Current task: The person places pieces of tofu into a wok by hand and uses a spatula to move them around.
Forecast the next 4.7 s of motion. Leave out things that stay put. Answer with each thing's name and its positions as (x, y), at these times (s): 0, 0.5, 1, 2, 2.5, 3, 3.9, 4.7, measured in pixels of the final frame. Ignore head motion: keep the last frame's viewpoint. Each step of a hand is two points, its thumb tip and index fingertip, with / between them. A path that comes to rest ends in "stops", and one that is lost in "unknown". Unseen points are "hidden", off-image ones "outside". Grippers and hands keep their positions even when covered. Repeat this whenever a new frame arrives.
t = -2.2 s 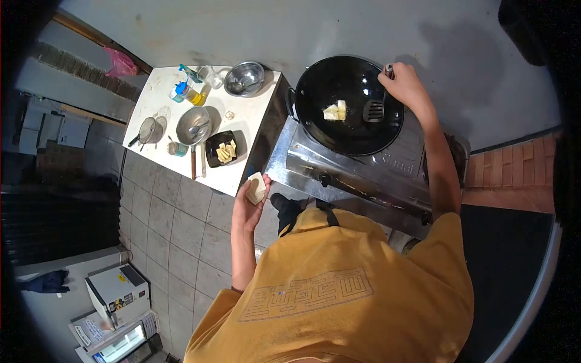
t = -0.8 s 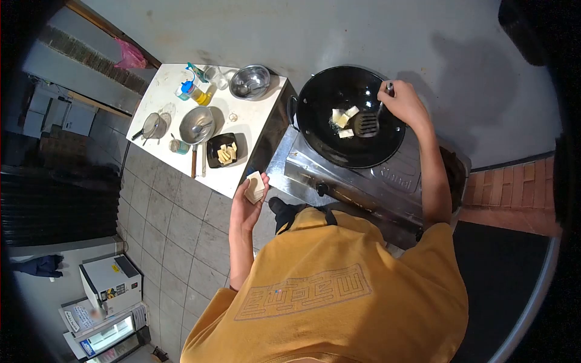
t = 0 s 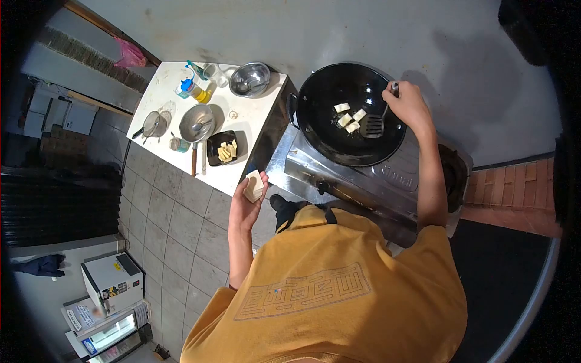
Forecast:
slotted metal spatula: (380, 116) (374, 111) (375, 110) (371, 106) (384, 111) (373, 113) (383, 124) (365, 112)
bunch of lightly fried tofu pieces: (350, 118) (343, 115) (340, 111) (343, 117) (345, 120) (341, 118) (339, 119) (338, 111)

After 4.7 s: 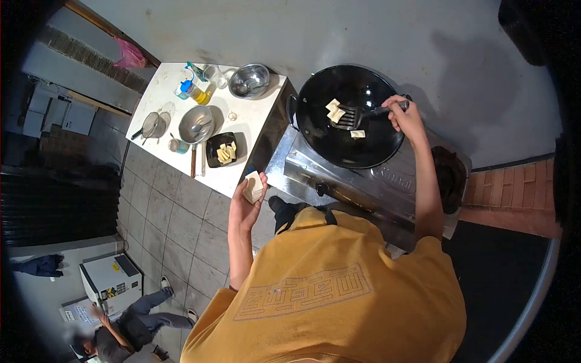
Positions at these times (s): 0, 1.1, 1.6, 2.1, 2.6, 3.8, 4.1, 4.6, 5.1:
slotted metal spatula: (365, 114) (356, 111) (377, 118) (395, 133) (370, 127) (360, 101) (355, 102) (353, 101) (355, 107)
bunch of lightly fried tofu pieces: (338, 113) (322, 112) (349, 126) (350, 124) (344, 114) (329, 91) (320, 96) (319, 96) (323, 106)
right hand: (391, 104)/(385, 106) (381, 108)/(375, 112) (393, 123)/(392, 121) (405, 99)/(414, 111) (392, 111)/(389, 123) (387, 97)/(381, 98) (386, 97)/(379, 98) (385, 98)/(377, 98) (393, 103)/(384, 105)

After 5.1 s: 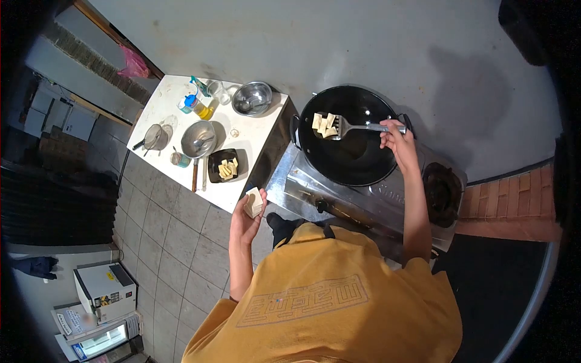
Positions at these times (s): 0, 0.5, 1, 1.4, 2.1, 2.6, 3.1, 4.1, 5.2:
slotted metal spatula: (355, 127) (367, 164) (367, 176) (368, 179) (363, 184) stops
stack of sliced raw tofu: (253, 202) (259, 199) (267, 197) (272, 199) (282, 191) (286, 195) stops
bunch of lightly fried tofu pieces: (324, 125) (338, 159) (340, 163) stops
left hand: (248, 196)/(258, 191) (254, 193)/(263, 188) (262, 189)/(271, 184) (268, 192)/(276, 186) (279, 183)/(287, 178) (282, 188)/(292, 183) stops
right hand: (391, 123)/(382, 124) (399, 169)/(391, 169) (393, 192)/(386, 193) (388, 197)/(382, 202) (374, 218)/(375, 215) (376, 216)/(375, 214) (375, 217)/(376, 213) stops

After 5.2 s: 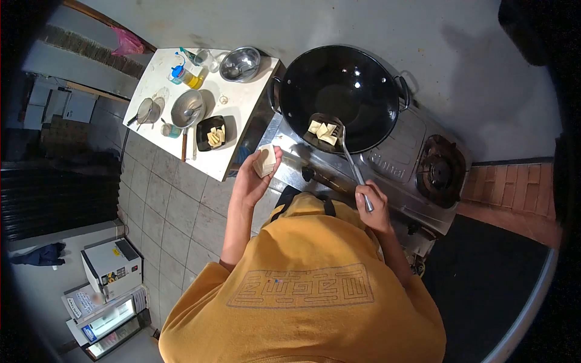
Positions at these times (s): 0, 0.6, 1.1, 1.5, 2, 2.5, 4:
slotted metal spatula: (346, 152) (343, 155) (342, 155) (342, 154) (341, 155) (342, 154) (349, 139)
stack of sliced raw tofu: (265, 161) (265, 160) (249, 159) (248, 160) (245, 160) (239, 153) (243, 162)
left hand: (261, 153)/(273, 147) (260, 152)/(271, 147) (244, 151)/(255, 146) (242, 151)/(253, 147) (237, 151)/(247, 146) (224, 144)/(236, 134) (230, 152)/(241, 143)
right hand: (358, 194)/(359, 190) (352, 200)/(352, 196) (351, 205)/(351, 200) (352, 204)/(353, 199) (354, 205)/(355, 198) (356, 202)/(358, 201) (369, 167)/(369, 169)

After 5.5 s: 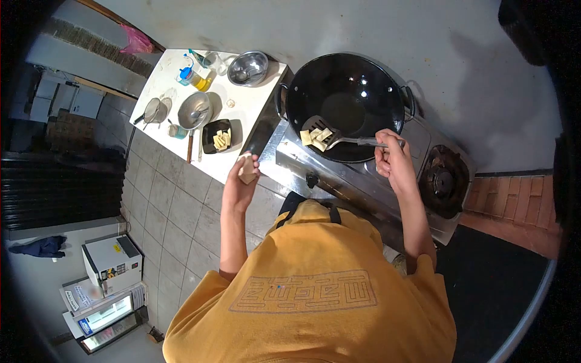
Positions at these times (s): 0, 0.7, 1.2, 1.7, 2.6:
slotted metal spatula: (347, 140) (352, 146) (346, 146) (347, 143) (343, 158)
stack of sliced raw tofu: (247, 168) (219, 175) (217, 184) (221, 185) (222, 181)
left hand: (244, 159)/(250, 153) (212, 165)/(217, 156) (208, 173)/(213, 165) (213, 176)/(219, 168) (214, 172)/(222, 164)
right hand: (383, 135)/(379, 141) (398, 147)/(392, 152) (381, 148)/(377, 156) (387, 147)/(382, 154) (364, 193)/(363, 193)

